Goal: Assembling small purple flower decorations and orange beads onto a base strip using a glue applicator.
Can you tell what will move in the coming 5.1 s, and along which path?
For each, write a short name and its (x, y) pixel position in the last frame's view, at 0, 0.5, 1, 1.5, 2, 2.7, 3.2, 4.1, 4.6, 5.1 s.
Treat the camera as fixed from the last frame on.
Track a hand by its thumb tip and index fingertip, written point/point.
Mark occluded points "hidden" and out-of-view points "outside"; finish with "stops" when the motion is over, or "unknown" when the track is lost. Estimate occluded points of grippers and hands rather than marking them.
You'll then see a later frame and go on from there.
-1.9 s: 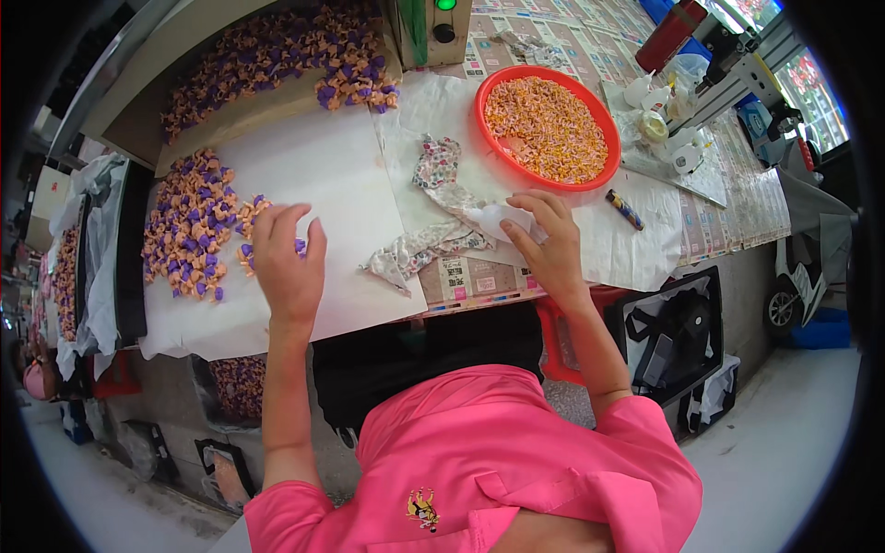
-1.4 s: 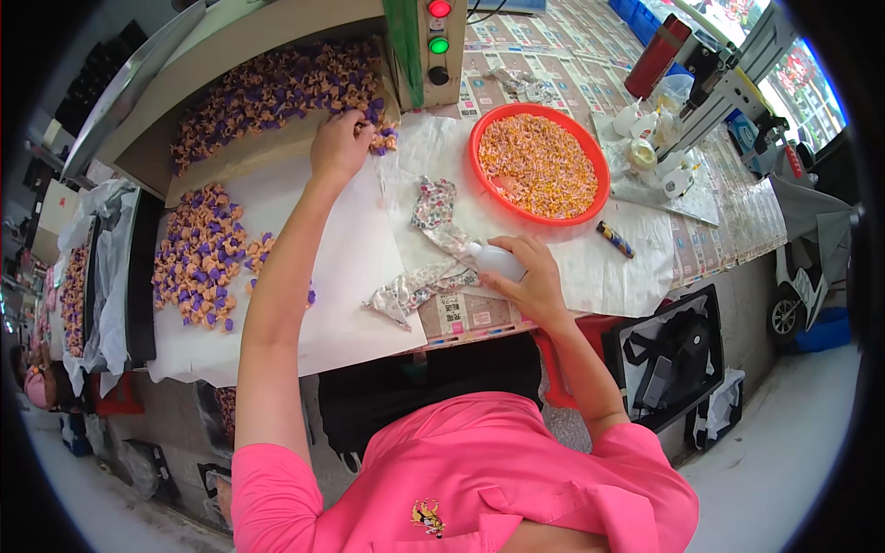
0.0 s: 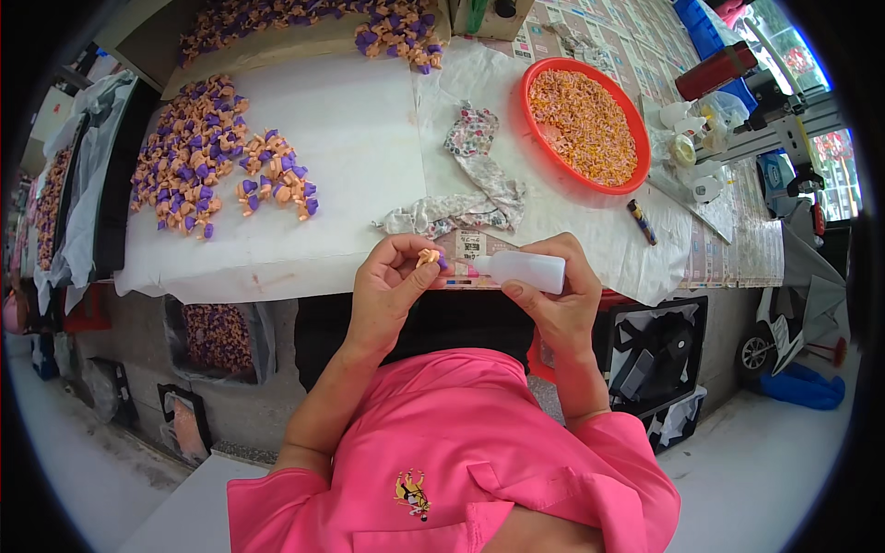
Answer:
white plastic glue bottle: (526, 271) (521, 269) (522, 269) (518, 217) (517, 208) stops
purple and peach figurine: (431, 259) (435, 257) (436, 256) (458, 249) (465, 258) (445, 276) (455, 286) (459, 291) stops
tiny orange plastic part: hidden hidden hidden hidden hidden (570, 154) (466, 285) (468, 288) stops
left hand: (434, 263)/(429, 248) (436, 259)/(435, 246) (435, 259)/(434, 246) (454, 255)/(451, 237) (457, 264)/(456, 247) (441, 282)/(438, 261) (450, 290)/(451, 269) (456, 296)/(457, 274) stops
right hand: (501, 286)/(524, 255) (500, 281)/(522, 251) (503, 280)/(521, 249) (531, 215)/(549, 202) (599, 145)/(598, 135) (572, 162)/(572, 165) (476, 288)/(470, 280) (478, 290)/(471, 281) (479, 293)/(475, 284) (476, 297)/(475, 283)

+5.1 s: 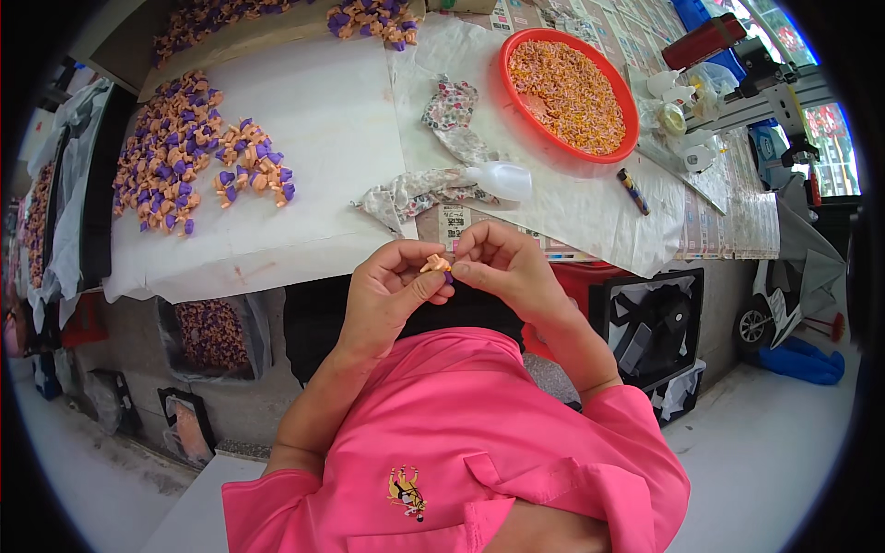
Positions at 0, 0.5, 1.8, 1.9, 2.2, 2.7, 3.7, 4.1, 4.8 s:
purple and peach figurine: (438, 267) (434, 270) (419, 264) (418, 264) (414, 265) (313, 190) (298, 165) stops
handful of purple and peach figurines: hidden hidden hidden hidden hidden hidden outside (394, 58) (410, 94)
tiny orange plastic part: (449, 268) (444, 280) (420, 257) (419, 257) (406, 256) hidden hidden hidden hidden
left hand: (440, 275)/(439, 249) (443, 287)/(444, 253) (402, 264)/(411, 246) (400, 263)/(409, 246) (395, 265)/(403, 248) (308, 189)/(312, 173) outside (422, 53)/(428, 23) (371, 118)/(375, 93)
right hand: (456, 272)/(454, 257) (456, 284)/(459, 260) (433, 271)/(429, 254) (432, 270)/(428, 254) (426, 270)/(419, 255) (492, 211)/(489, 196) (564, 155)/(568, 139) (564, 155)/(568, 139) (519, 182)/(530, 148)

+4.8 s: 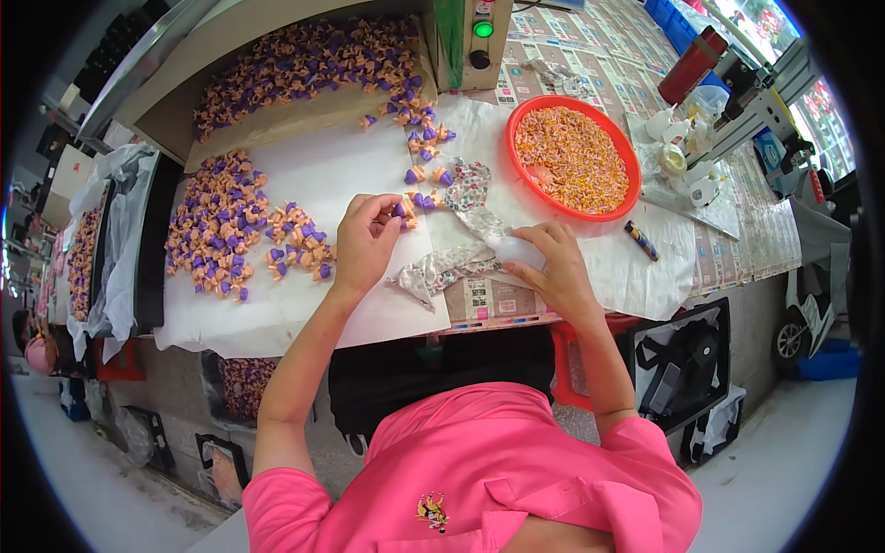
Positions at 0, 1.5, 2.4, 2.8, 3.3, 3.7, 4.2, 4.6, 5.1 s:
white plastic glue bottle: (517, 253) (535, 309) (533, 307) (534, 273) (521, 261) stops
purple and peach figurine: (400, 209) (447, 307) (449, 309) (459, 299) (461, 302) (463, 311) (461, 313) (456, 321) (442, 334)
tiny orange plastic part: hidden hidden hidden hidden hidden hidden (567, 174) (515, 265) (470, 319)
left hand: (398, 223)/(399, 204) (447, 311)/(445, 297) (447, 312)/(445, 297) (454, 303)/(454, 289) (456, 305)/(458, 288) (458, 315)/(460, 298) (455, 316)/(456, 301) (451, 322)/(453, 310) (437, 336)/(439, 322)
right hand: (513, 265)/(520, 236) (500, 323)/(516, 299) (500, 321)/(515, 297) (519, 284)/(531, 270) (549, 236)/(554, 224) (567, 181)/(566, 177) (569, 174)/(569, 169) (523, 264)/(512, 254) (477, 316)/(469, 309)

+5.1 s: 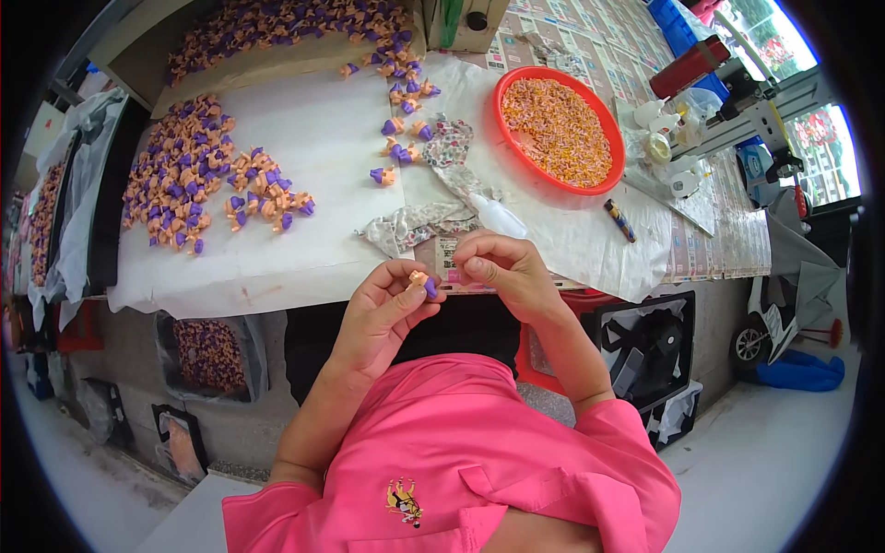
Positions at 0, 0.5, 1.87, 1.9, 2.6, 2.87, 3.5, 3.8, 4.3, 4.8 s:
purple and peach figurine: (423, 283) (421, 282) (437, 293) (437, 293) (439, 302) (439, 301) (439, 293) stops
tiny orange plastic part: (459, 267) (437, 281) (446, 287) (446, 288) (448, 296) (447, 297) (447, 296) (442, 300) hidden hidden
left hand: (418, 285)/(421, 269) (416, 283)/(417, 268) (433, 298)/(434, 276) (434, 299)/(435, 277) (437, 308)/(436, 284) (437, 308)/(438, 286) (440, 302)/(440, 282) (445, 308)/(441, 287) (441, 308)/(438, 290) (434, 301)/(438, 284)
right hand: (468, 264)/(458, 255) (445, 286)/(439, 271) (452, 288)/(449, 281) (453, 289)/(449, 282) (454, 299)/(471, 284) (451, 298)/(467, 284) (457, 296)/(460, 278) (456, 302)/(465, 287) (451, 304)/(457, 283) (451, 295)/(457, 275)

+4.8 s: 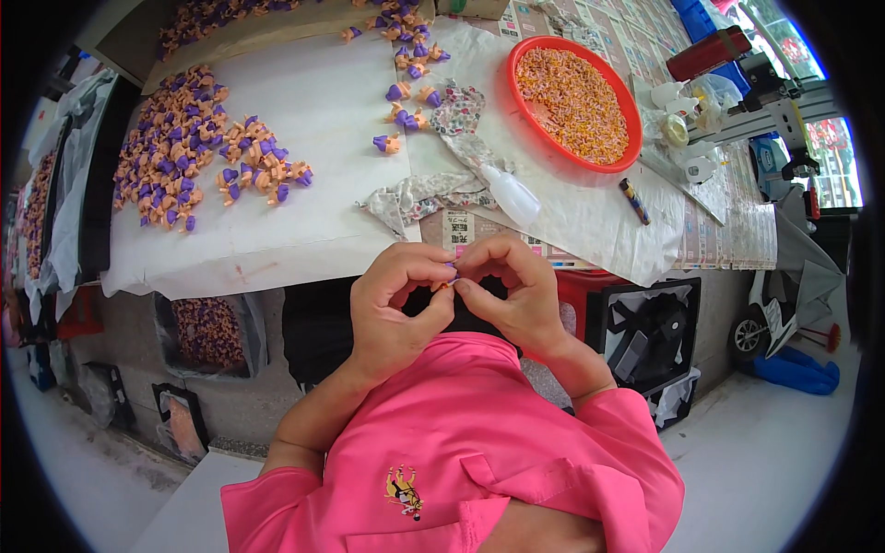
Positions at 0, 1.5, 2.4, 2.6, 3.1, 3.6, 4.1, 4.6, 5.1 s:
white plastic glue bottle: (513, 196) (520, 200) (527, 217) (529, 228) (523, 257) (521, 256) (523, 256) (521, 257) (514, 211)
purple and peach figurine: (444, 281) (307, 175) (304, 144) stops
purple and peach figurine: (386, 144) (386, 144) (377, 157) (384, 202) (424, 246) (425, 246) stops
left hand: (443, 290)/(449, 272) (306, 185)/(308, 165) (376, 163)/(377, 144) (378, 202)/(380, 183) (418, 250)/(419, 236) stops
right hand: (462, 283)/(470, 261) (528, 205)/(541, 181) (516, 233)/(529, 207) (517, 245)/(528, 214) (500, 277)/(523, 244) (497, 271)/(519, 238) (501, 269)/(521, 238) (501, 268)/(520, 241) (517, 218)/(533, 202)

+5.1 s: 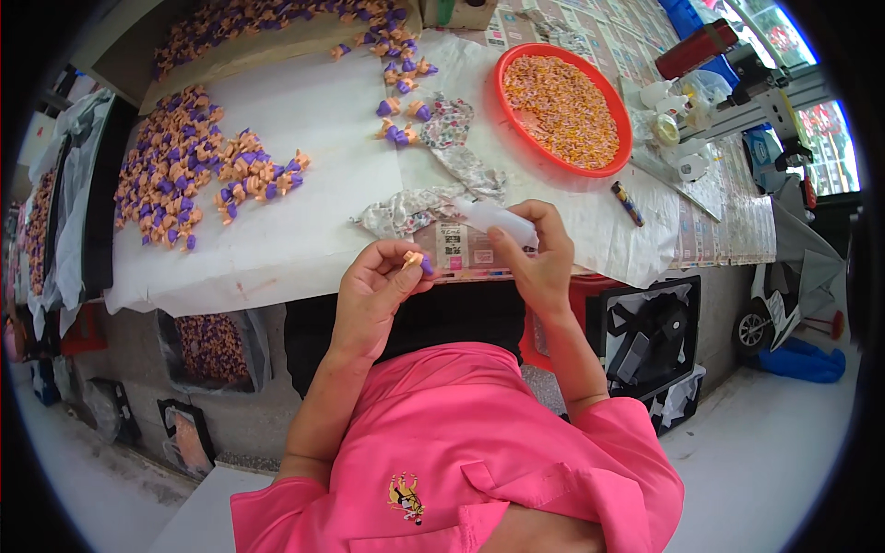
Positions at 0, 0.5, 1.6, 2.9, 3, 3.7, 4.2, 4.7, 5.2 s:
purple and peach figurine: (418, 261) (431, 259) (419, 275) (419, 295) (419, 295) (431, 300) (436, 290) stops
tiny orange plastic part: hidden hidden (540, 132) (428, 292) (428, 292) (440, 298) stops
left hand: (414, 265)/(415, 249) (432, 263)/(430, 245) (417, 279)/(417, 262) (413, 299)/(417, 283) (416, 300)/(419, 284) (429, 307)/(430, 287) (439, 309)/(439, 274) (442, 314)/(441, 283) (441, 308)/(439, 276)
right hand: (496, 232)/(511, 215) (549, 175)/(558, 161) (548, 136)/(543, 137) (437, 294)/(429, 285) (438, 294)/(432, 286) (444, 302)/(450, 294) (452, 303)/(457, 284) (462, 305)/(464, 292) (458, 306)/(460, 292)

